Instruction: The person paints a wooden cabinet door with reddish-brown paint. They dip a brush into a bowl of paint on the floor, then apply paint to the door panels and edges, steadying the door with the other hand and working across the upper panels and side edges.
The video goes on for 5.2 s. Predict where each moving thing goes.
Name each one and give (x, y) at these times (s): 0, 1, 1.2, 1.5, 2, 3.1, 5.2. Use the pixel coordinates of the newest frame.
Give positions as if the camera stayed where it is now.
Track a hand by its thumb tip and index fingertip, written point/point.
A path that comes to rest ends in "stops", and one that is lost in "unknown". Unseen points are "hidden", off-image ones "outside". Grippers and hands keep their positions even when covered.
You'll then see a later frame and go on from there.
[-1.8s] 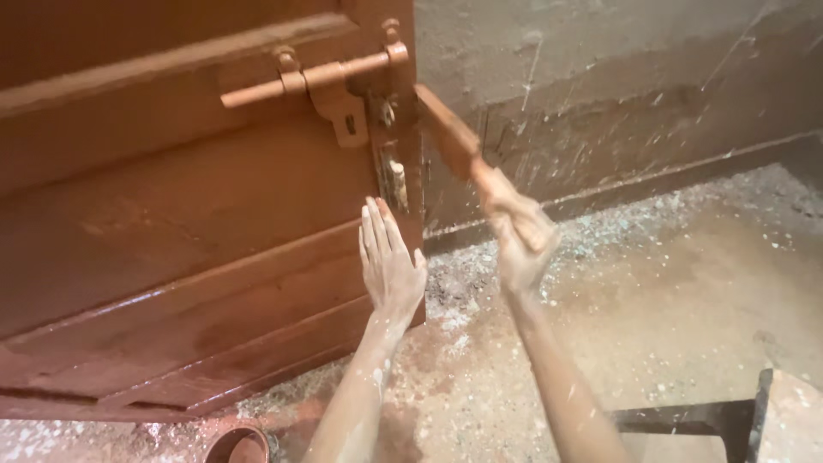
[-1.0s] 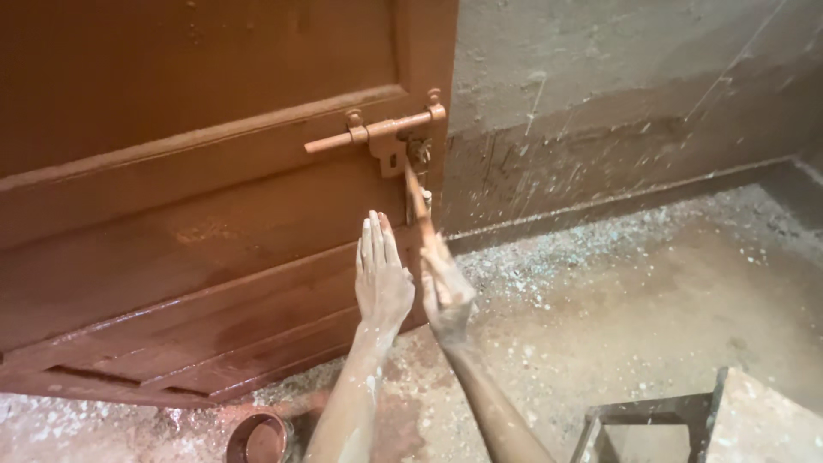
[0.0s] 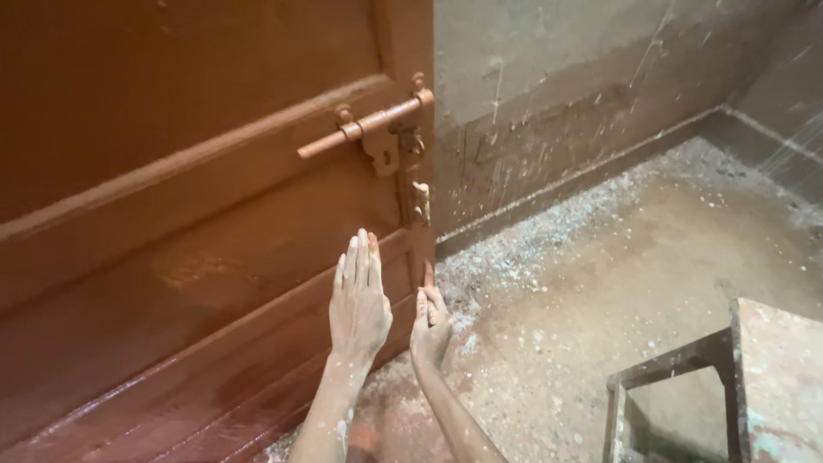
wooden-handled paintbrush: (428, 277) outside outside outside hidden hidden hidden
left hand: (370, 294)/(369, 237) (210, 30)/outside outside outside outside outside outside
right hand: (420, 284)/(419, 278) outside outside outside unknown

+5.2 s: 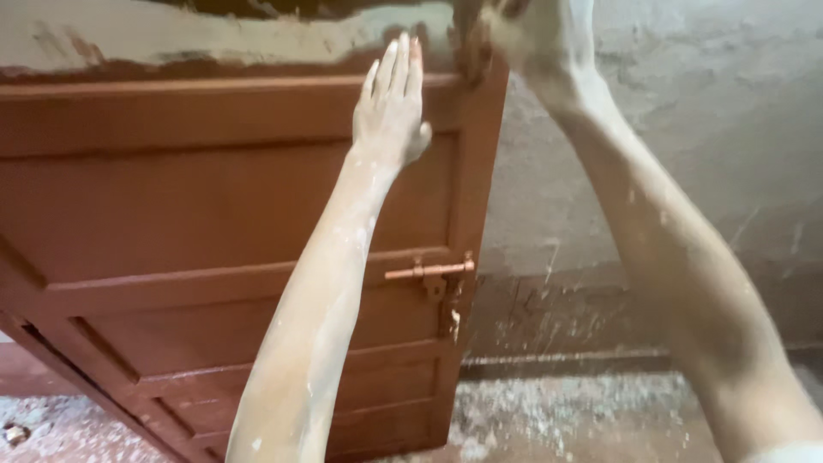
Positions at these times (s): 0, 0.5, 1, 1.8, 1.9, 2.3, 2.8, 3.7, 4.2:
wooden-handled paintbrush: (481, 36) (477, 42) (477, 1) (455, 10) (399, 24) (485, 33) (443, 54) (516, 68) (412, 68)
left hand: (416, 123)/(408, 37) (422, 124)/(415, 35) (394, 106)/(373, 7) (348, 102)/(292, 5) (346, 101)/(289, 4) (354, 96)/(300, 0) (369, 106)/(318, 16) (338, 124)/(286, 37) (302, 134)/(244, 46)
right hand: outside/(498, 6) (488, 49)/(479, 52) outside (452, 28)/(447, 27) (404, 45)/(404, 33) (478, 28)/(482, 16) (456, 54)/(463, 45) (510, 66)/(517, 51) (412, 67)/(413, 54)

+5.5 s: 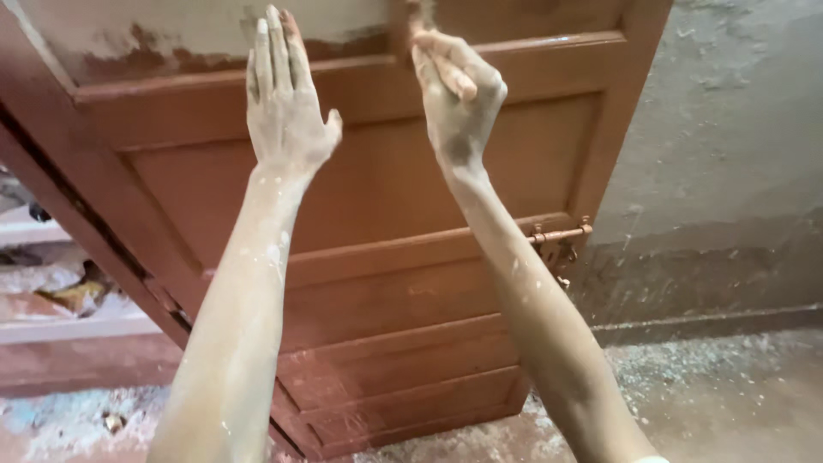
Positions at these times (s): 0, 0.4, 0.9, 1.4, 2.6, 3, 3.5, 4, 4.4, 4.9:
wooden-handled paintbrush: (419, 28) (556, 21) (497, 17) (404, 28) outside outside (632, 26) outside outside outside
left hand: (337, 114)/(283, 18) (367, 102)/(317, 5) (413, 90)/outside (386, 95)/outside (534, 79)/outside (538, 67)/outside (536, 65)/outside (520, 76)/outside (513, 71)/outside (508, 68)/outside
right hand: (420, 52)/(426, 40) (541, 24)/(547, 12) (511, 24)/(509, 14) (424, 46)/(425, 25) outside outside (676, 23)/(648, 29) outside (646, 4)/(629, 2) outside

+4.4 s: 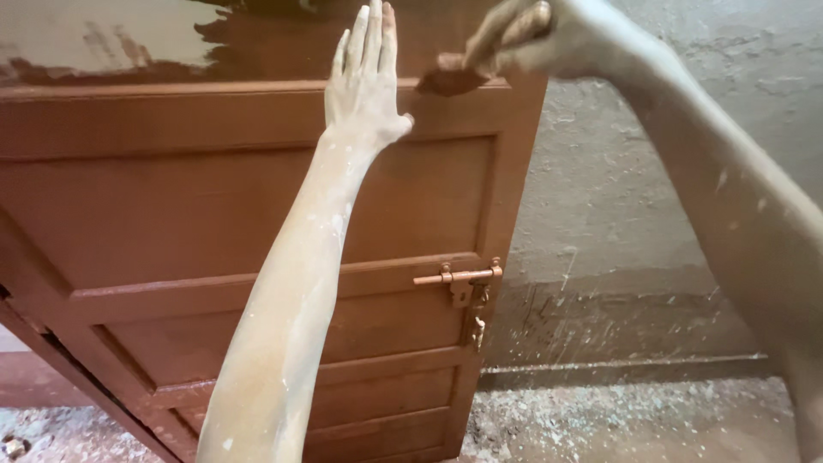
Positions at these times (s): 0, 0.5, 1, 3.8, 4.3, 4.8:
wooden-handled paintbrush: (473, 64) (440, 25) (466, 1) (318, 77) (303, 50) (330, 1)
left hand: (404, 118)/(382, 6) (399, 114)/(369, 6) (394, 128)/(342, 10) (291, 136)/(278, 34) (264, 119)/(250, 16) (254, 116)/(233, 14)
right hand: (491, 69)/(474, 67) (464, 60)/(434, 56) (446, 9)/(432, 0) (346, 82)/(319, 76) (356, 80)/(325, 79) (313, 12)/outside

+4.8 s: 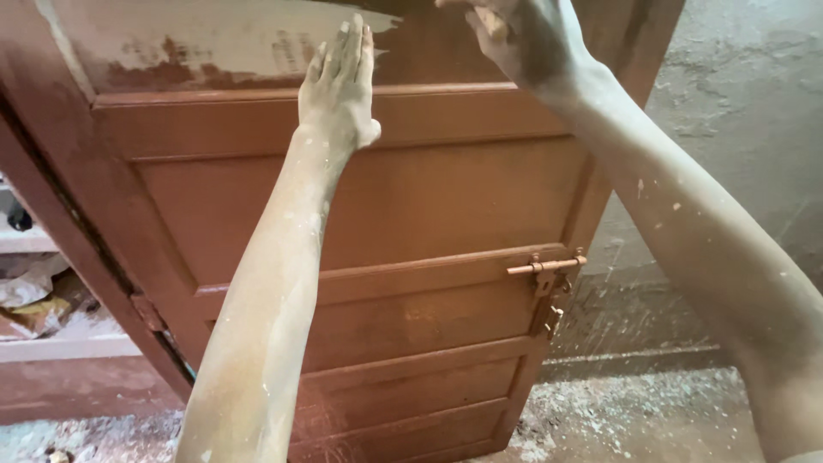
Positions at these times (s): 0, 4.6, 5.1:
wooden-handled paintbrush: (484, 15) (385, 77) (375, 66)
left hand: (366, 118)/(363, 26) (370, 142)/(335, 29) (370, 143)/(334, 30)
right hand: (465, 25)/(448, 11) (425, 82)/(404, 70) (427, 94)/(393, 94)

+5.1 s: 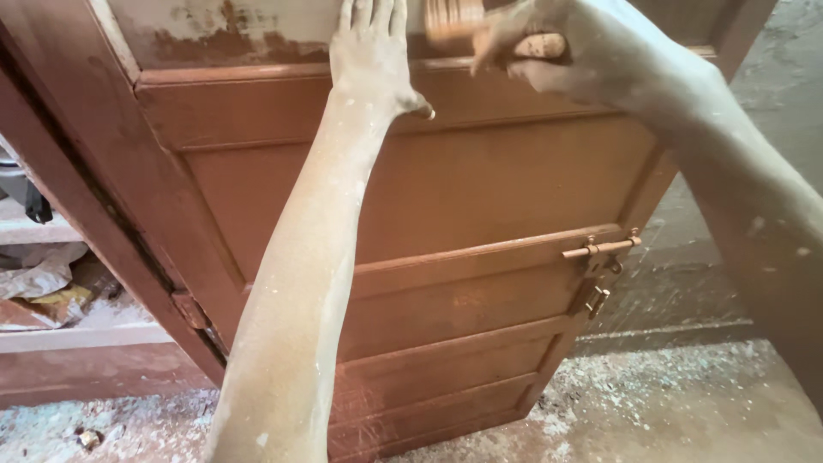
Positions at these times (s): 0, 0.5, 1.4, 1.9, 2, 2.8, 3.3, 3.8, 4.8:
wooden-handled paintbrush: (473, 28) (656, 25) (601, 168) (521, 73) (486, 42) (487, 20) (742, 40) outside outside
left hand: (427, 117)/outside (426, 118)/outside (414, 125)/outside (400, 116)/outside (396, 118)/outside (412, 117)/outside (406, 121)/outside (379, 82)/outside (402, 94)/outside
right hand: (529, 62)/(493, 62) (629, 17)/outside (659, 275)/(637, 215) (518, 130)/(517, 119) (508, 79)/(529, 84) (498, 77)/(501, 87) (734, 66)/(739, 63) (525, 26)/(523, 28) outside

